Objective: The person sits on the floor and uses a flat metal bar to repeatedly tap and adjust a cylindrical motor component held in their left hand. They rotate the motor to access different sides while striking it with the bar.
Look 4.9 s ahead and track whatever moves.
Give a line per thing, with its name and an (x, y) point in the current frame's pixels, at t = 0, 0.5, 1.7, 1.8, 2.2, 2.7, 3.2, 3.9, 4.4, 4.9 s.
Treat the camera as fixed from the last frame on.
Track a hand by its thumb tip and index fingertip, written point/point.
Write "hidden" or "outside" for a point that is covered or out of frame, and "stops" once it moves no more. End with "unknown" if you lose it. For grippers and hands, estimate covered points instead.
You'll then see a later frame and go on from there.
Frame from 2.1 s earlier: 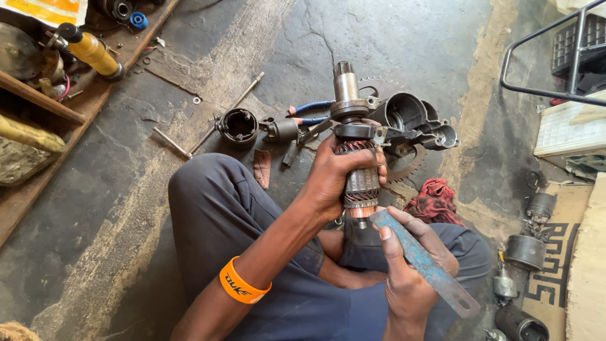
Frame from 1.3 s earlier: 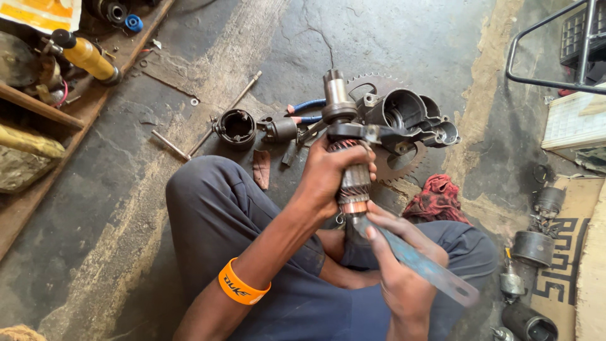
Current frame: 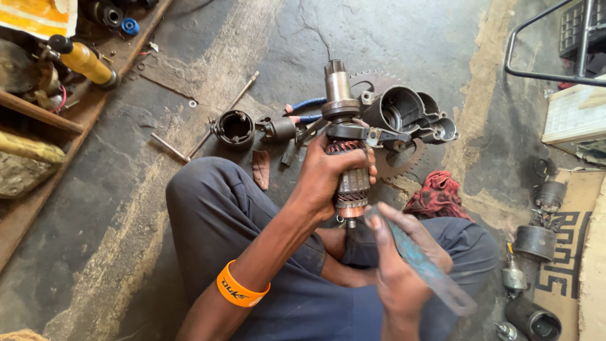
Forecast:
flat blue metal bar: (420, 260) (425, 263) (412, 242) (409, 243) (410, 245) (411, 247) (413, 251) (424, 249) (411, 251) (414, 252)
left hand: (364, 156)/(365, 134) (349, 168)/(372, 121) (346, 158)/(365, 119) (346, 158)/(365, 120) (348, 160)/(369, 124) (349, 162)/(367, 127) (351, 161)/(369, 129) (344, 159)/(360, 130) (341, 163)/(365, 131) (350, 166)/(373, 136)
right hand: (374, 224)/(379, 211) (384, 232)/(390, 213) (376, 212)/(376, 200) (374, 214)/(375, 202) (372, 214)/(376, 203) (370, 214)/(375, 203) (370, 216)/(375, 205) (382, 224)/(379, 213) (371, 220)/(373, 209) (373, 219)/(375, 208)

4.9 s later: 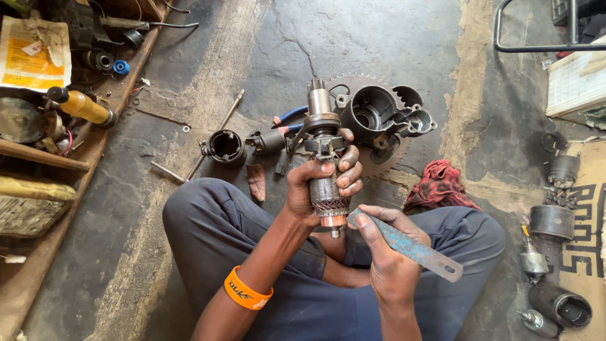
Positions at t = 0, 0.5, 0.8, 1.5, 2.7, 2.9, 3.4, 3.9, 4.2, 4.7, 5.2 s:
starter motor armature with pinion shaft: (326, 158) (324, 157) (311, 140) (315, 131) (324, 136) (324, 136) (325, 138) stops
flat blue metal bar: (405, 245) (403, 243) (410, 231) (421, 176) (398, 209) (397, 212) stops
left hand: (328, 168)/(349, 137) (327, 162)/(346, 132) (328, 143)/(327, 123) (338, 135)/(321, 115) (342, 135)/(327, 123) (342, 135)/(326, 123) (343, 137)/(324, 125) (344, 137)/(324, 128) (344, 138)/(323, 124) stops
right hand: (362, 217)/(364, 206) (350, 226)/(350, 215) (365, 216)/(362, 209) (393, 163)/(383, 159) (359, 191)/(363, 182) (358, 191)/(362, 182) (356, 193)/(358, 187) (356, 191)/(361, 185) (353, 190)/(357, 183) (356, 191)/(360, 186) (355, 197)/(357, 190)

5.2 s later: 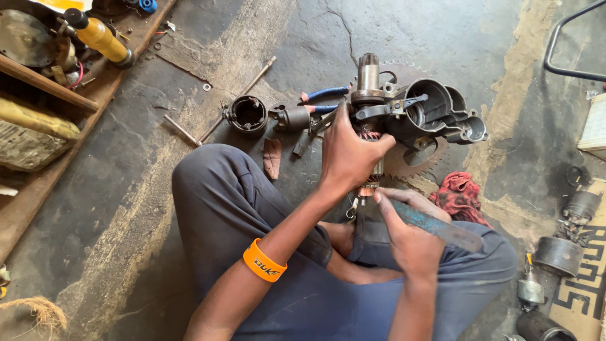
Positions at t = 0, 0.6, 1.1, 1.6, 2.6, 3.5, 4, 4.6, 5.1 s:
starter motor armature with pinion shaft: (367, 130) (367, 132) (369, 130) (369, 130) (370, 130) (364, 130) (371, 126) (361, 130) (355, 133)
flat blue metal bar: (428, 223) (430, 219) (439, 218) (437, 219) (433, 219) (452, 221) (425, 215) (436, 225) (431, 223)
left hand: (388, 133)/(362, 110) (387, 132)/(358, 116) (385, 128)/(360, 111) (391, 135)/(355, 111) (391, 139)/(354, 112) (379, 134)/(381, 124) (389, 133)/(385, 118) (379, 135)/(381, 123) (370, 131)/(372, 121)
right hand: (382, 196)/(386, 189) (387, 192)/(386, 185) (398, 191)/(391, 189) (393, 189)/(391, 192) (389, 187)/(387, 198) (425, 199)/(413, 206) (404, 190)/(394, 184) (408, 194)/(394, 194) (392, 196)/(381, 198)

